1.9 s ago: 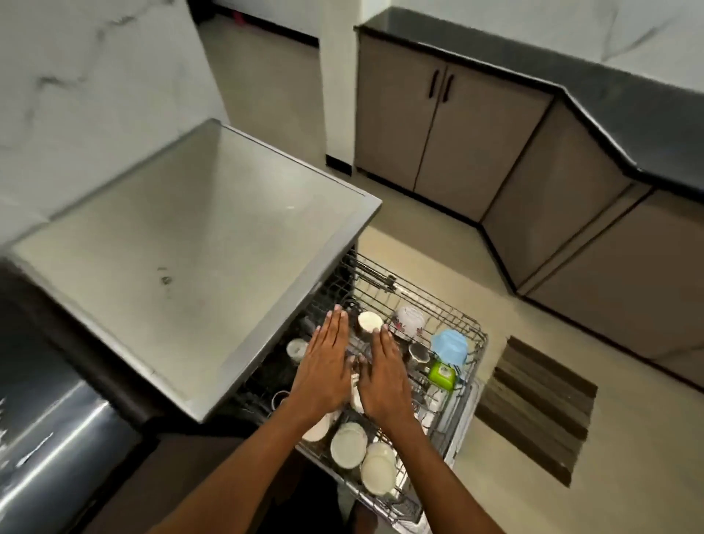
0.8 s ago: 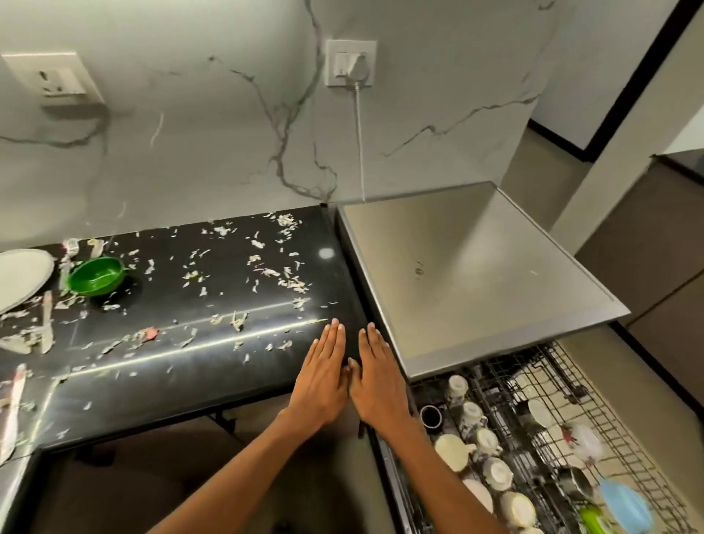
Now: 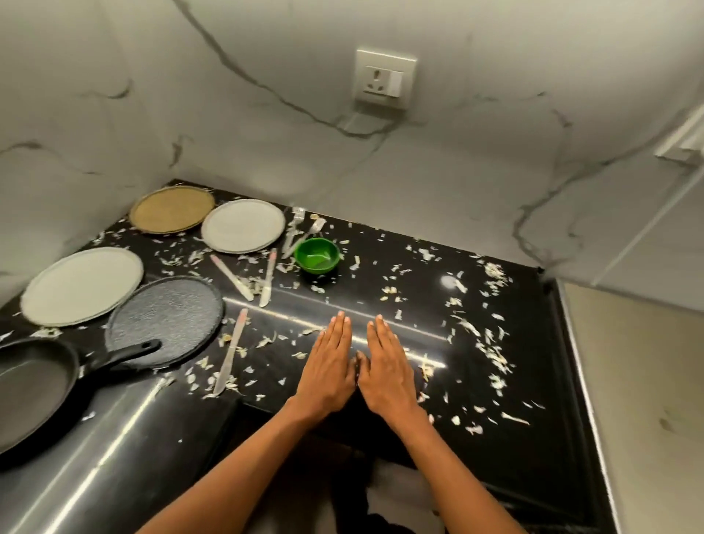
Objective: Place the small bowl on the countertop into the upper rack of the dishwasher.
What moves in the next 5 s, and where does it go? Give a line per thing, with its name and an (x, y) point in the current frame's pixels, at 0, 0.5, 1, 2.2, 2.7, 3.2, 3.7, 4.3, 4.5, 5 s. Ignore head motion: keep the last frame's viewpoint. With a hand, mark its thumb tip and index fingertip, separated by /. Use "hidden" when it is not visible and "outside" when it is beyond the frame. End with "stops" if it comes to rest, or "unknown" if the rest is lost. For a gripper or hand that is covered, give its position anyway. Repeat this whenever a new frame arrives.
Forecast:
small round green bowl: (317, 257) (317, 257) (315, 258) (371, 322) (472, 403) outside outside outside outside outside
left hand: (352, 351)/(342, 315) (314, 304)/(302, 272) (315, 300)/(307, 265) (369, 355)/(355, 294) (461, 442)/(473, 373) outside outside outside outside outside
right hand: (360, 346)/(371, 314) (325, 296)/(323, 269) (329, 269)/(318, 264) (387, 326)/(387, 319) (499, 441)/(507, 395) outside outside outside outside outside

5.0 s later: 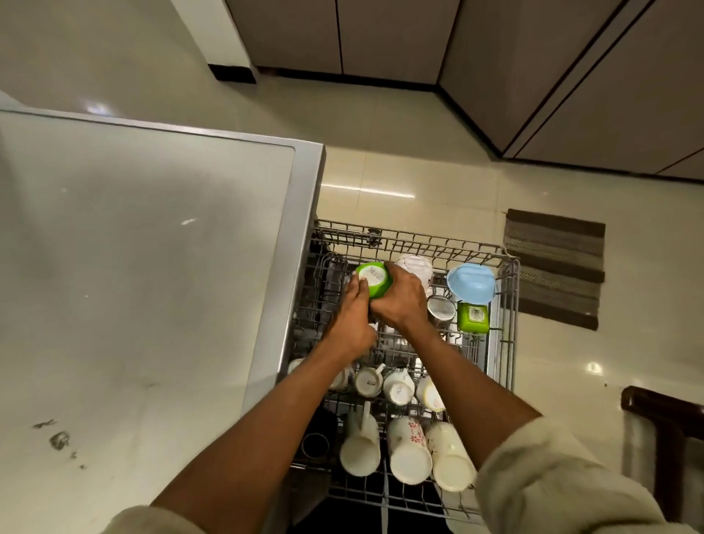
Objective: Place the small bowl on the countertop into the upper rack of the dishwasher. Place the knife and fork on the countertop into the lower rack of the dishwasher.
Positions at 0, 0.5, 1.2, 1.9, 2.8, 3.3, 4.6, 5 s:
small round green bowl: (372, 279) (361, 262) (349, 261) stops
left hand: (358, 325)/(360, 271) (365, 303)/(350, 267) (359, 307)/(347, 268) (361, 313)/(352, 272) (400, 401)/(380, 354) (378, 508)/(348, 447) outside outside
right hand: (359, 292)/(377, 270) (343, 270)/(366, 259) (360, 283)/(361, 254) (380, 317)/(376, 276) (397, 389)/(400, 346) (376, 487)/(367, 432) outside outside

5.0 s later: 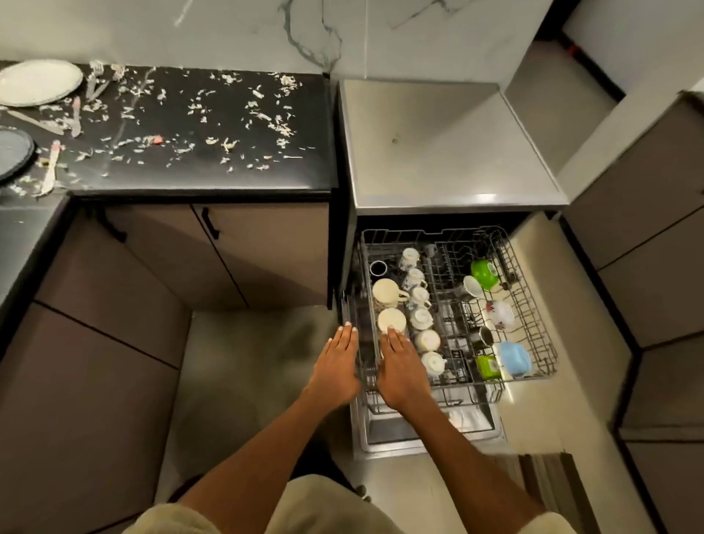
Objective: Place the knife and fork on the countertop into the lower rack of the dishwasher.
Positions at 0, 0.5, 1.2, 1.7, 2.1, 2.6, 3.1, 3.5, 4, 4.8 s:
upper wire dishwasher rack: (451, 314) (451, 314) (451, 314) (451, 314) (451, 314) (451, 314) (444, 291) (440, 279) (433, 253) (427, 245)
left hand: (362, 372)/(357, 325) (407, 384)/(412, 337) (446, 414)/(442, 374) (475, 424)/(447, 387) (462, 418)/(442, 388) (440, 386)/(441, 384) (434, 375)/(436, 377) (430, 354)/(431, 355) (419, 288)/(419, 288) (413, 254)/(409, 253)
right hand: (381, 362)/(387, 327) (434, 370)/(442, 340) (480, 398)/(479, 369) (488, 418)/(487, 380) (506, 406)/(498, 383) (507, 376)/(497, 378) (506, 364)/(495, 365) (500, 343)/(492, 348) (484, 282)/(474, 283) (472, 248)/(467, 244)

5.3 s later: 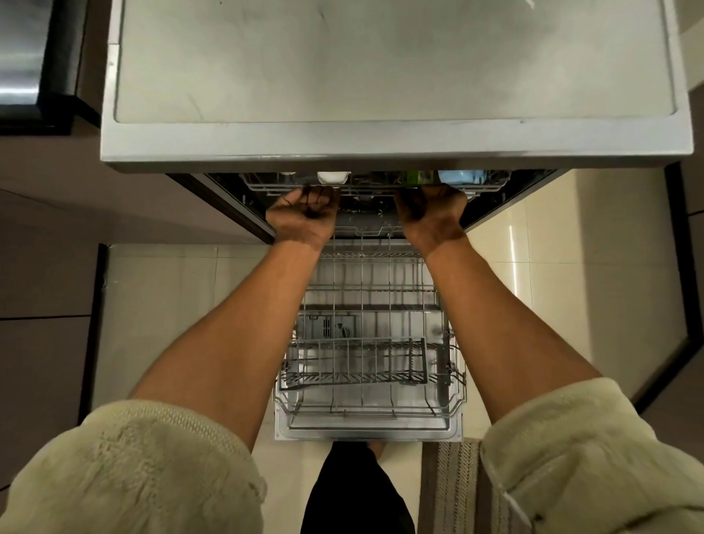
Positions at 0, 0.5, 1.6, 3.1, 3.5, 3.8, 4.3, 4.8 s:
left hand: (307, 198)/(300, 196) (310, 201)/(301, 204) (304, 343)/(322, 315) outside outside outside outside outside
right hand: (423, 191)/(420, 180) (417, 201)/(417, 185) (370, 325)/(359, 305) outside outside outside outside outside

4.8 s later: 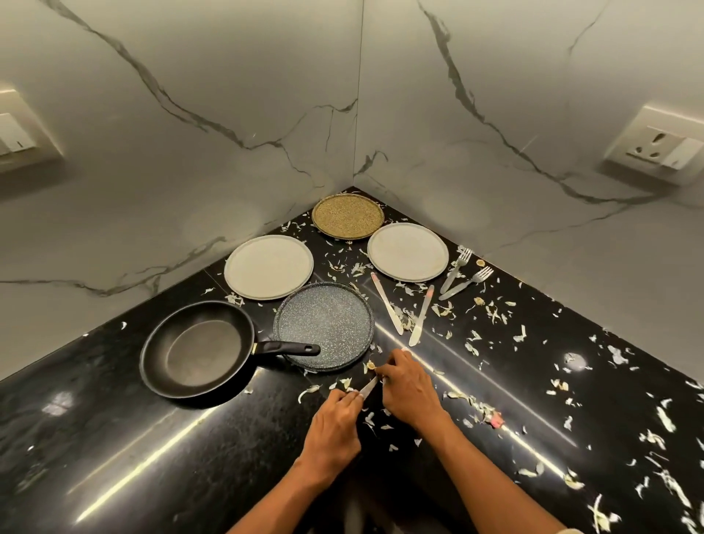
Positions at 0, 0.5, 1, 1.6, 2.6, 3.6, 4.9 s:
table knife with pink-tipped handle: (371, 385) (377, 384) (368, 388) (389, 454) outside hidden outside
left hand: (343, 427)/(362, 404) (343, 419)/(359, 405) (343, 412)/(351, 410) (358, 482)/(366, 480) outside unknown
right hand: (385, 381)/(376, 372) (411, 382)/(397, 373) (399, 383)/(398, 380) (426, 456)/(423, 453) outside unknown

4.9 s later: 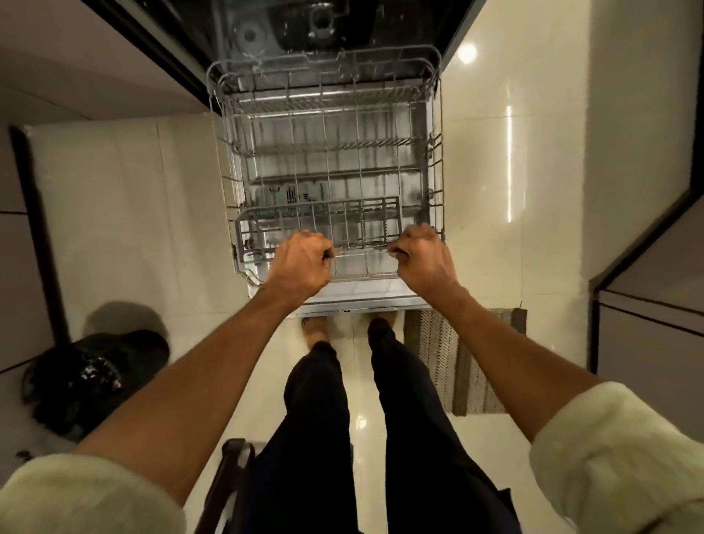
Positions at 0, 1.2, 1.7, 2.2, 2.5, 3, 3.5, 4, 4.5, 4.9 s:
table knife with pink-tipped handle: (361, 252) (356, 241) (351, 240) hidden hidden hidden hidden hidden hidden hidden
left hand: (326, 260)/(331, 258) (328, 248)/(334, 246) (321, 257)/(327, 241) (303, 282)/(295, 238) (237, 305)/(210, 251) outside outside unknown
right hand: (403, 253)/(392, 248) (386, 243)/(378, 242) (389, 252)/(376, 246) (339, 270)/(326, 230) (246, 300)/(234, 249) outside outside unknown

